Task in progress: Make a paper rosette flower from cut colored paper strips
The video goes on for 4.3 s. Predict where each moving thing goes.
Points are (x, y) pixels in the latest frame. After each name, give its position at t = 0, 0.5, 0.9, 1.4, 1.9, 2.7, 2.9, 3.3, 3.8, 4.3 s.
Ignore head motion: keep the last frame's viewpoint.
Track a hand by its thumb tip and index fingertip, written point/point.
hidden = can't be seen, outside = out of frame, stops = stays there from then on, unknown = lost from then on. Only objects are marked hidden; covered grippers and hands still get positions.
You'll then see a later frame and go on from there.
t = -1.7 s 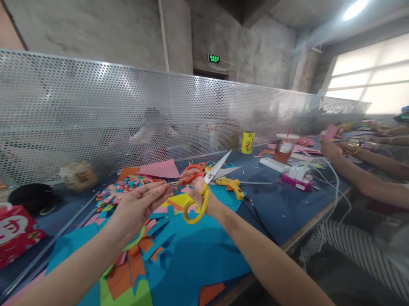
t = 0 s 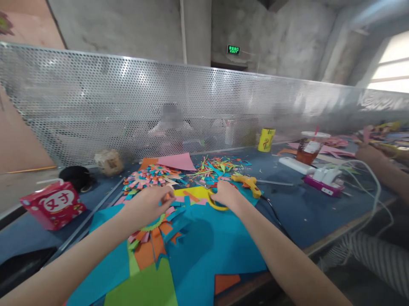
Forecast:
multicolored paper rosette: (149, 228) (149, 228) (149, 228) (149, 228) (149, 228) (149, 228) (149, 228) (149, 228) (150, 221) (149, 213)
small blue paper strip: hidden hidden (186, 195) (199, 195) (197, 192) (193, 194) (192, 195) (193, 198) (195, 196) (187, 200)
left hand: (175, 201)/(177, 195) (178, 205)/(183, 201) (188, 202)/(184, 195) (187, 218)/(186, 209) (180, 210)/(182, 204) unknown
right hand: (213, 197)/(215, 193) (205, 192)/(198, 188) (190, 195)/(190, 199) (200, 191)/(199, 193) (198, 197)/(195, 196) (192, 194)/(196, 198) (191, 199)/(196, 201) (192, 199)/(196, 202) (194, 196)/(195, 197) (187, 207)/(188, 206)

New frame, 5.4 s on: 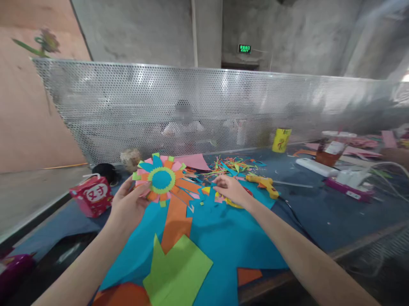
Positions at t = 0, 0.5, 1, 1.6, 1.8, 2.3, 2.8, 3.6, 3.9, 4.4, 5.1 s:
multicolored paper rosette: (162, 179) (158, 181) (155, 182) (168, 204) (174, 213) (161, 212) stops
yellow hot glue gun: (264, 183) (264, 183) (264, 183) (256, 177) (259, 181) (264, 160) (243, 158) (237, 158) (221, 167) (215, 169) (217, 168)
small blue paper strip: (212, 195) (208, 203) (208, 203) (208, 203) (208, 203) (208, 203) (207, 200) (185, 177) (183, 177) (183, 181) (184, 182)
right hand: (214, 189)/(214, 185) (224, 177)/(220, 167) (226, 186)/(221, 181) (246, 175)/(254, 174) (253, 183)/(263, 185) (259, 164)/(270, 164) (242, 165)/(251, 161) (235, 168)/(244, 162) (224, 177)/(231, 168) (223, 177)/(227, 171) (225, 176)/(227, 172)

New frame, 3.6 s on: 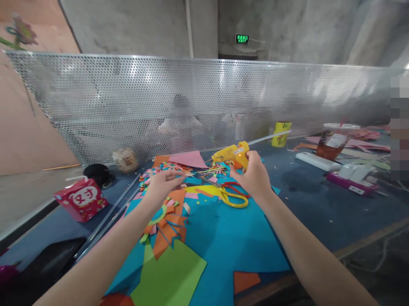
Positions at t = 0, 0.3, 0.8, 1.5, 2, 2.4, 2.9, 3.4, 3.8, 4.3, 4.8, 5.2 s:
yellow hot glue gun: (233, 156) (214, 166) (208, 169) (210, 168) (211, 167) (209, 169) (211, 168) (210, 168) (209, 169) (220, 161) (257, 176) (260, 182)
small blue paper strip: (180, 176) (177, 176) (178, 181) (178, 181) (178, 182) (178, 181) (178, 181) (176, 181) (175, 183) (174, 180) (153, 173) (140, 180)
left hand: (187, 178)/(187, 175) (172, 174)/(170, 171) (174, 178)/(170, 175) (174, 179)/(170, 176) (174, 179)/(170, 176) (173, 178)/(169, 176) (174, 180)/(171, 177) (175, 180)/(170, 177) (175, 181)/(172, 178) (171, 179)/(167, 176) (146, 177)/(145, 169) (137, 182)/(134, 174)
right hand: (232, 166)/(242, 159) (220, 176)/(226, 167) (219, 176)/(222, 170) (221, 175)/(222, 171) (223, 175)/(222, 172) (221, 177)/(219, 175) (223, 175)/(223, 173) (222, 176)/(222, 174) (219, 178)/(221, 176) (225, 171)/(230, 166) (255, 172)/(264, 171) (171, 205)/(175, 201)

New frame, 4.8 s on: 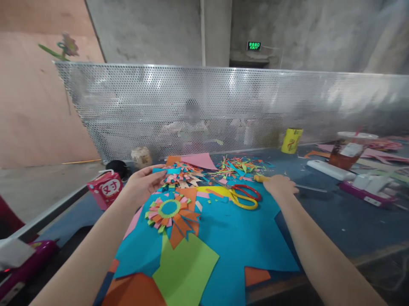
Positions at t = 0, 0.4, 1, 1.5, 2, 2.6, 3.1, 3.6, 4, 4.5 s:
multicolored paper rosette: (169, 208) (169, 208) (168, 212) (186, 187) (194, 190) (197, 193) (195, 198) (197, 197) stops
small blue paper strip: (169, 171) (155, 176) (152, 176) (146, 175) (153, 178) (162, 179) (166, 177) (164, 182) (167, 182) (168, 181)
left hand: (165, 173)/(164, 166) (157, 177)/(154, 170) (154, 177)/(149, 168) (150, 176)/(146, 171) (160, 178)/(156, 174) (167, 178)/(163, 172) (170, 177)/(166, 167) (175, 184)/(174, 176) stops
right hand: (264, 176)/(274, 175) (185, 201)/(188, 198) (178, 205)/(182, 202) (194, 178)/(195, 179) (203, 185)/(204, 177) (207, 185)/(205, 175) (207, 190)/(207, 180) stops

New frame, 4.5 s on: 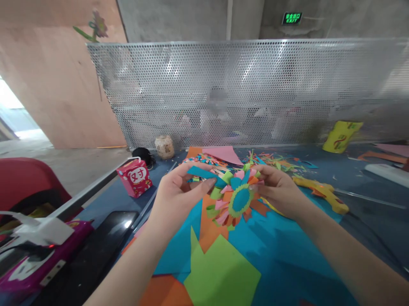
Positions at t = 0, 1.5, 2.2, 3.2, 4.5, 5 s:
multicolored paper rosette: (241, 199) (242, 180) (240, 179) (241, 168) (207, 165) (202, 167)
yellow hot glue gun: (322, 190) (322, 190) (322, 190) (322, 190) (312, 184) (279, 158)
small blue paper strip: (206, 175) (194, 181) (205, 179) (204, 174) (228, 193) (225, 192)
left hand: (217, 180)/(214, 170) (218, 179)/(214, 170) (215, 177)/(209, 170) (199, 166)/(208, 161) (210, 178)/(206, 180) (208, 177)/(203, 178)
right hand: (250, 188)/(249, 176) (244, 221)/(245, 219) (243, 219)/(241, 218) (255, 193)/(248, 193) (303, 183)/(316, 189) (274, 170)/(289, 164)

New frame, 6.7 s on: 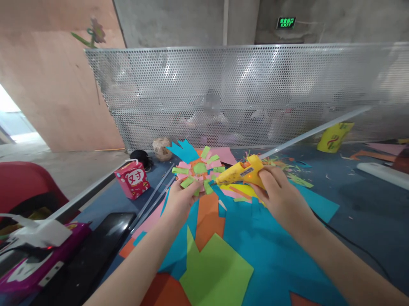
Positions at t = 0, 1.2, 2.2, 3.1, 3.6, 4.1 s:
multicolored paper rosette: (199, 169) (201, 170) (199, 169) (195, 169) (196, 168) (209, 167)
yellow hot glue gun: (243, 172) (246, 171) (247, 172) (321, 184) (329, 192) (329, 192)
small blue paper strip: (220, 193) (221, 193) (219, 192) (214, 184) (218, 188) (227, 192)
left hand: (206, 179)/(203, 176) (208, 179)/(204, 178) (206, 178)/(201, 176) (194, 177)/(192, 175) (199, 176)/(197, 178) (216, 180)/(208, 178)
right hand: (255, 183)/(253, 177) (255, 182)/(256, 177) (261, 183)/(256, 179) (310, 175)/(314, 178) (237, 202)/(227, 196) (234, 198)/(249, 185)

